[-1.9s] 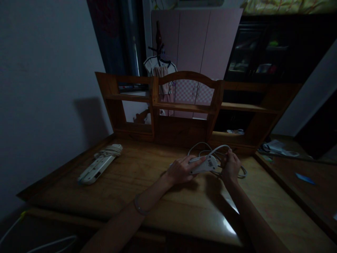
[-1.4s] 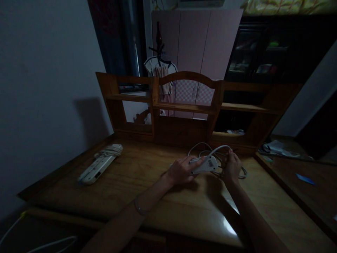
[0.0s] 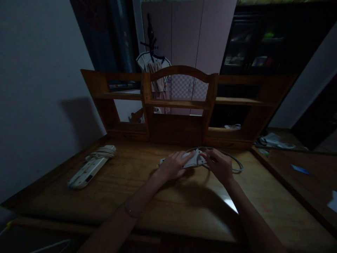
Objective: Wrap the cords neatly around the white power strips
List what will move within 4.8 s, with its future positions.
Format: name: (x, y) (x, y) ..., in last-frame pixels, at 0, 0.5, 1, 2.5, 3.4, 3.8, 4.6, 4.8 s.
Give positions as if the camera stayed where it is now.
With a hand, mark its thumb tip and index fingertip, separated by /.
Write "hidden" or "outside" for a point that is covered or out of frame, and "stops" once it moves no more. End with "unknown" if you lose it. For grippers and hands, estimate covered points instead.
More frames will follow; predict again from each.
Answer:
white power strip with cord: (185, 161) (197, 174) (195, 167) (186, 163) (195, 169) (186, 153) (175, 146) (175, 147)
left hand: (187, 169)/(195, 152) (197, 184)/(205, 168) (196, 178)/(198, 156) (185, 165)/(194, 153) (198, 182)/(201, 160) (190, 160)/(184, 142) (178, 152)/(174, 137) (174, 153)/(177, 137)
right hand: (202, 156)/(203, 156) (207, 155)/(210, 157) (206, 157)/(206, 160) (202, 159)/(206, 160) (206, 153)/(206, 157) (201, 152)/(198, 153) (196, 158)/(191, 156) (195, 161)/(193, 158)

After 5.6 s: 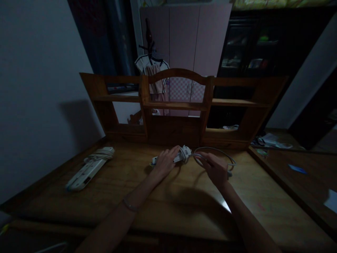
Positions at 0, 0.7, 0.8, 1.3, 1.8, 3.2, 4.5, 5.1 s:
white power strip with cord: (174, 157) (196, 174) (197, 173) (179, 149) (155, 143) (189, 168) (167, 147) (170, 149)
left hand: (176, 161)/(181, 147) (196, 179)/(199, 166) (197, 179)/(198, 164) (184, 155)/(174, 140) (160, 144)/(150, 136) (187, 169)/(195, 161) (172, 151)/(164, 139) (172, 153)/(169, 140)
right hand: (199, 158)/(197, 155) (209, 147)/(207, 146) (206, 148)/(205, 149) (193, 157)/(196, 163) (191, 161)/(192, 160) (201, 153)/(198, 153) (192, 162)/(189, 159) (182, 172)/(183, 174)

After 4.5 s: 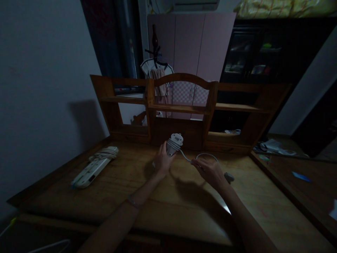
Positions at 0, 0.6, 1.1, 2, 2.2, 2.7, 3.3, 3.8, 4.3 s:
white power strip with cord: (171, 149) (174, 151) (184, 164) (197, 177) (194, 167) (173, 149) (176, 150) (176, 151) (182, 158)
left hand: (175, 152)/(168, 141) (175, 155)/(172, 142) (184, 168)/(190, 156) (195, 183)/(202, 168) (195, 178)/(193, 155) (180, 151)/(171, 143) (181, 154)/(172, 140) (182, 156)/(172, 141) (188, 166)/(182, 146)
right hand: (195, 165)/(192, 162) (185, 174)/(186, 176) (194, 168)/(197, 166) (201, 160)/(203, 163) (202, 159)/(203, 165) (191, 163)/(192, 163) (192, 165)/(193, 167) (188, 169)/(190, 171) (191, 169)/(195, 171)

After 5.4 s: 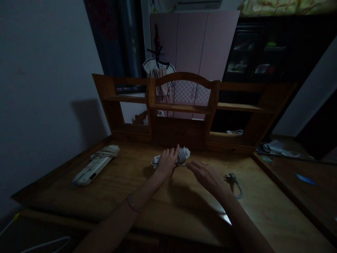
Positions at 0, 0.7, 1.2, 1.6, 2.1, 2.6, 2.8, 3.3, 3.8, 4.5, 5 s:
white power strip with cord: (174, 157) (159, 150) (189, 170) (197, 175) (193, 166) (181, 153) (176, 150) (183, 157) (186, 157) (186, 156) (185, 153)
left hand: (177, 162)/(181, 145) (162, 153)/(157, 137) (192, 175)/(198, 160) (193, 170)/(201, 160) (193, 173)/(193, 152) (184, 159)/(179, 149) (179, 157)/(173, 148) (184, 164)/(180, 154) (189, 166)/(184, 153) (189, 165)/(184, 146) (187, 162)/(180, 143)
right hand: (194, 170)/(187, 169) (192, 169)/(191, 170) (210, 158)/(211, 155) (219, 152)/(220, 150) (211, 154)/(213, 156) (193, 166)/(194, 160) (185, 170)/(186, 164) (188, 166)/(197, 170) (195, 162)/(200, 167) (196, 161)/(201, 165) (197, 161)/(199, 162)

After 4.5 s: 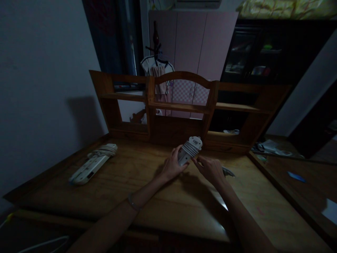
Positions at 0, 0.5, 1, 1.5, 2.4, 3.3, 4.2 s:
white power strip with cord: (185, 155) (184, 152) (174, 147) (177, 148) (196, 176) (187, 153) (183, 151)
left hand: (188, 164)/(183, 145) (186, 160)/(180, 142) (175, 153)/(170, 137) (176, 156)/(174, 139) (192, 176)/(201, 163) (190, 163)/(184, 145) (184, 159)/(179, 143)
right hand: (195, 160)/(199, 164) (195, 160)/(197, 161) (198, 160)/(197, 158) (193, 163)/(193, 162) (202, 162)/(205, 162) (196, 161)/(194, 156) (196, 157)/(192, 160)

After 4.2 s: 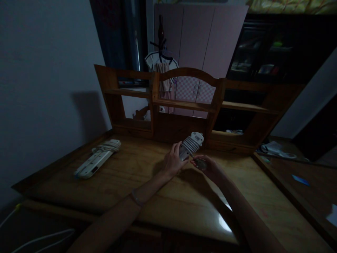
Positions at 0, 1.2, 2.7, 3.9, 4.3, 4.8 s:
right hand: (200, 156)/(196, 159) (197, 160)/(199, 159) (199, 158)/(205, 150) (198, 159)/(200, 158) (199, 157)/(202, 157) (195, 161)/(196, 153)

